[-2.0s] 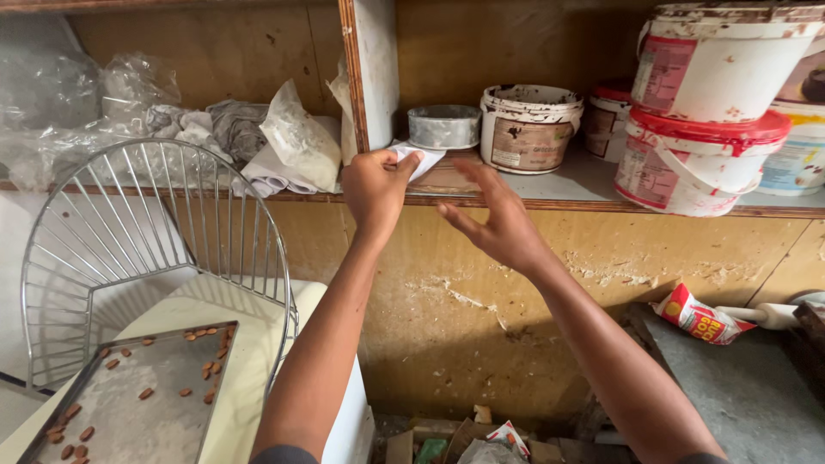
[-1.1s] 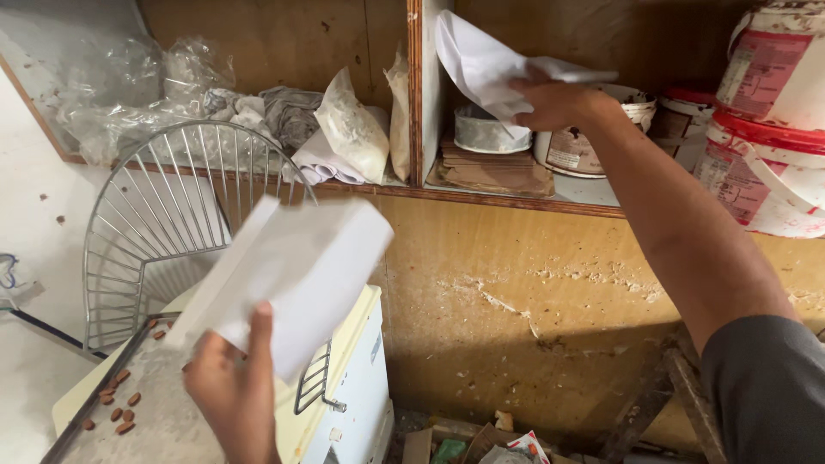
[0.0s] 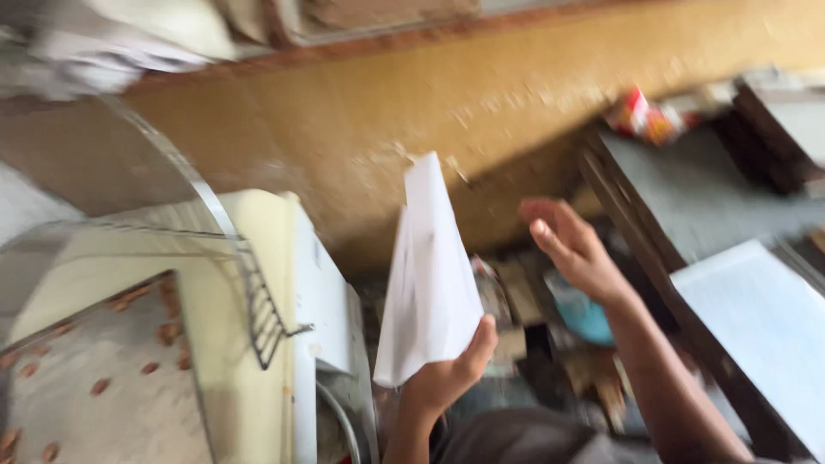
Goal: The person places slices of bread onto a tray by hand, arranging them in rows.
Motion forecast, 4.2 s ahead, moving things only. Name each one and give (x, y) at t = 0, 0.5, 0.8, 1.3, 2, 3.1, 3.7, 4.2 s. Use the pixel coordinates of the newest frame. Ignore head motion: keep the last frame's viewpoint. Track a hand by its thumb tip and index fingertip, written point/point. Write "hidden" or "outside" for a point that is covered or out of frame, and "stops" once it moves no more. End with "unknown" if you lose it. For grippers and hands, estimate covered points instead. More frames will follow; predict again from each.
white parchment paper sheet: (428, 277) (781, 373) outside outside (764, 440) (725, 437) (726, 431) (715, 429)
left hand: (493, 327)/(487, 328) (755, 456)/(746, 425) (720, 401)/(733, 406) (693, 309)/(678, 302) (643, 386)/(633, 364) outside/(671, 395) (705, 422)/(631, 362) (682, 437)/(609, 363)
right hand: (534, 226)/(525, 207) (811, 425)/(730, 392) outside outside outside (670, 376)/(643, 358) (664, 387)/(639, 343) (696, 303)/(686, 273)

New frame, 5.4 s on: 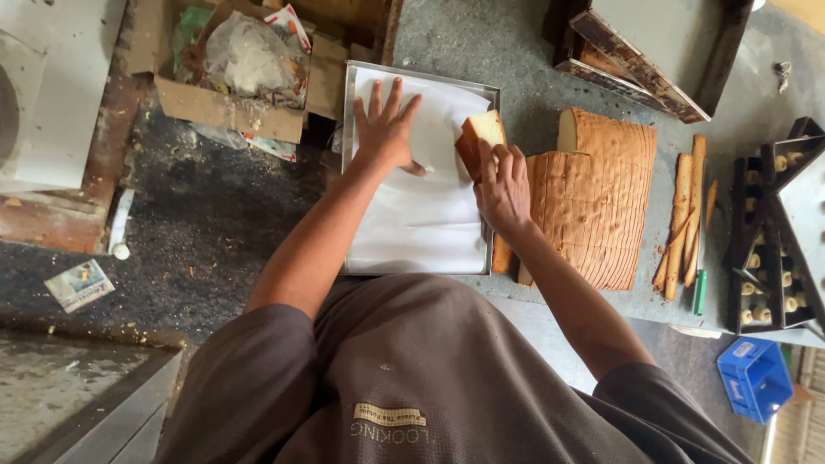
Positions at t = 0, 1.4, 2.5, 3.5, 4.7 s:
stack of bread slices with corner crust: (481, 142) (494, 101) stops
stack of pale bread slices: (541, 180) (541, 180) (539, 151) (455, 88) (464, 96)
stack of bread slices with orange crust: hidden (550, 227) (550, 227) hidden (521, 217)
right hand: (480, 181)/(483, 139) (488, 136)/(521, 47) (534, 167)/(577, 100) (444, 129)/(427, 82) (510, 213)/(531, 179)

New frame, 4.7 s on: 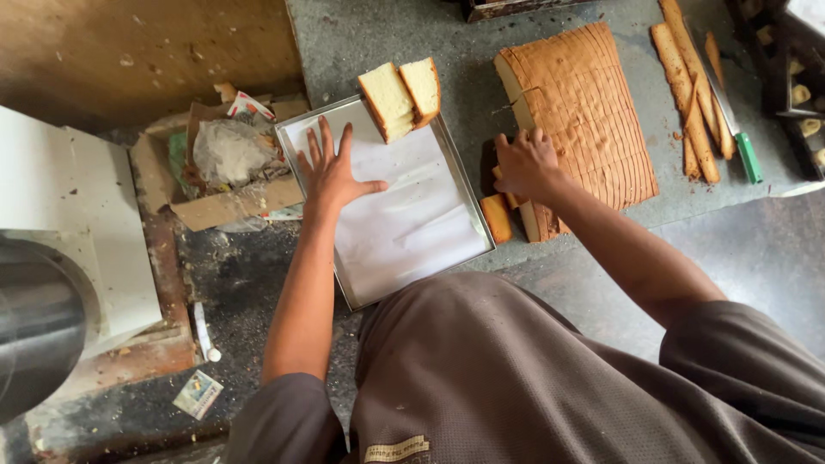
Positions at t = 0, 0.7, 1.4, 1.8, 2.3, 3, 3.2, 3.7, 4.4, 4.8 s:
stack of bread slices with orange crust: (516, 183) (439, 145) (347, 127) (353, 123) (362, 122) (358, 124) (358, 123) (359, 124) (354, 123) (350, 159)
left hand: (387, 196)/(348, 126) (388, 153)/(408, 157) (325, 117)/(336, 117) (338, 109)/(350, 118) (343, 104)/(346, 121) (356, 122)/(343, 119) (351, 122)/(336, 116) (367, 127)/(357, 123) (360, 147)/(326, 98) (340, 201)/(324, 147)
right hand: (498, 186)/(504, 144) (443, 184)/(426, 145) (419, 237)/(417, 204) (423, 230)/(421, 203) (382, 198)/(371, 162) (384, 205)/(373, 168) (384, 207)/(373, 169) (384, 211)/(375, 178) (383, 212)/(375, 179) (390, 195)/(389, 178)

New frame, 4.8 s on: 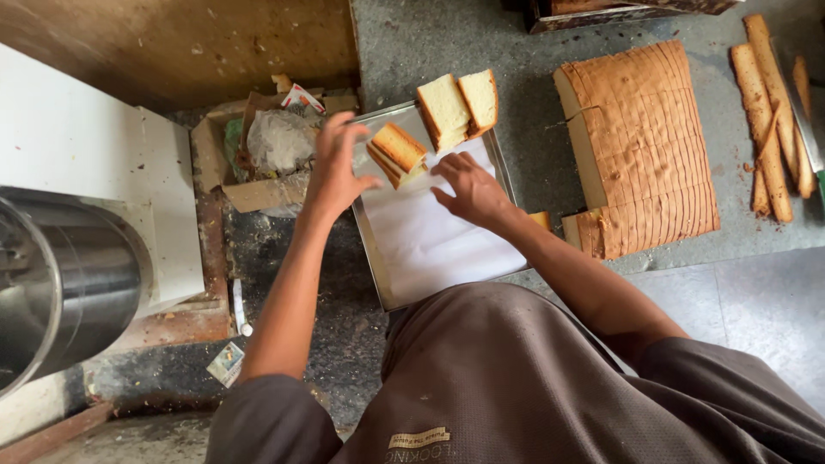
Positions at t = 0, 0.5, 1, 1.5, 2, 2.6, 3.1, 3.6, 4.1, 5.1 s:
stack of bread slices with corner crust: (480, 101) (480, 101) (480, 101) (480, 101) (474, 105) (466, 108) (458, 108) (446, 109) (438, 104) (447, 95)
stack of pale bread slices: (443, 112) (443, 112) (443, 112) (443, 112) (438, 112) (432, 113) (421, 114) (412, 116) (409, 110) (411, 99)
stack of bread slices with orange crust: (397, 155) (380, 154) (398, 127) (398, 135) (404, 128) (402, 128) (391, 132) (383, 132) (390, 130) (376, 117)
left hand: (384, 195)/(374, 141) (372, 204)/(358, 176) (381, 203)/(353, 170) (392, 183)/(356, 145) (413, 167)/(382, 130) (416, 156)/(381, 118) (409, 160)/(363, 116) (388, 163)/(366, 79) (377, 143)/(384, 56) (347, 170)/(330, 139)
right hand: (433, 194)/(433, 176) (385, 195)/(358, 179) (401, 161)/(387, 148) (457, 105)/(478, 47) (469, 147)/(493, 79) (459, 155)/(470, 93) (437, 169)/(467, 83) (433, 173)/(456, 70) (452, 152)/(412, 63) (385, 243)/(384, 196)

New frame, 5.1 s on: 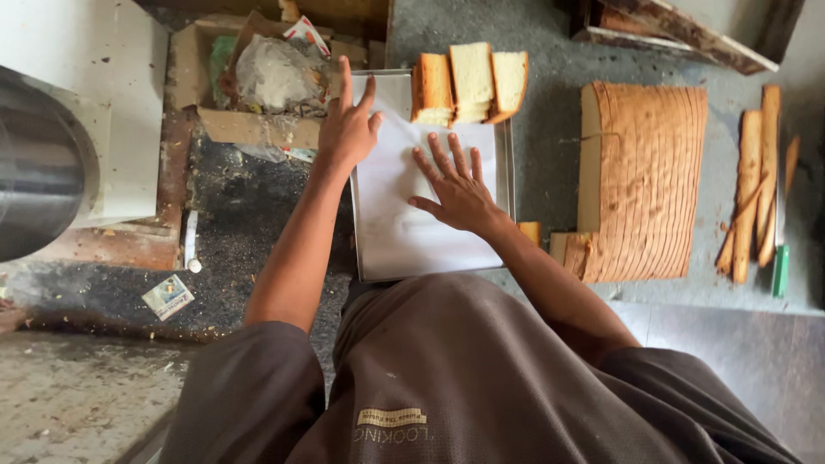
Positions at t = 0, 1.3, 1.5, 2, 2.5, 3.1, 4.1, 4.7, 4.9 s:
stack of bread slices with curved crust: (528, 233) (524, 226) (533, 227) (541, 234) (559, 236) (379, 102) (370, 70) (369, 67) (376, 67)
left hand: (382, 116)/(373, 78) (536, 230)/(543, 199) (552, 237)/(555, 205) (552, 234)/(569, 197) (577, 255)/(558, 179) (378, 111)/(314, 78) (381, 119)/(336, 48) (377, 112)/(340, 46) (385, 114)/(338, 38)
right hand: (409, 201)/(417, 153) (684, 245)/(676, 242) (682, 245)/(677, 241) (711, 234)/(703, 231) (692, 247)/(686, 242) (605, 207)/(601, 200) (385, 142)/(383, 113) (397, 142)/(399, 112) (402, 143)/(407, 107)

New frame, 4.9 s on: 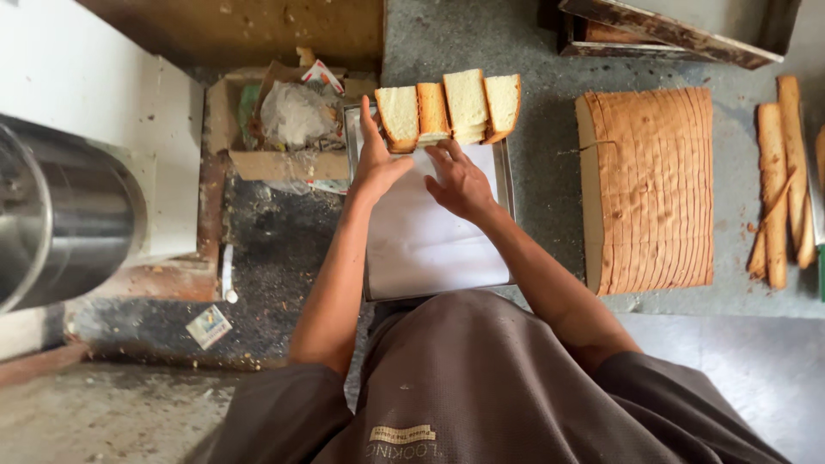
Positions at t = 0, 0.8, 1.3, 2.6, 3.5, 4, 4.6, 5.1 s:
stack of bread slices with curved crust: (398, 117) (409, 93) stops
single bread slice: hidden hidden hidden (583, 245) (375, 114) (378, 93) (377, 107) (365, 98)
left hand: (409, 157)/(364, 97) (519, 138)/(509, 110) (608, 173)/(588, 133) (430, 206)/(414, 171) (379, 114)/(352, 106) (397, 104)/(339, 66) (387, 144)/(353, 75) (377, 132)/(339, 68)
right hand: (427, 181)/(428, 148) (633, 224)/(627, 212) (626, 266)/(643, 259) (591, 260)/(600, 243) (470, 183)/(488, 168) (482, 191)/(496, 177) (449, 195)/(461, 159) (460, 231)/(465, 193)

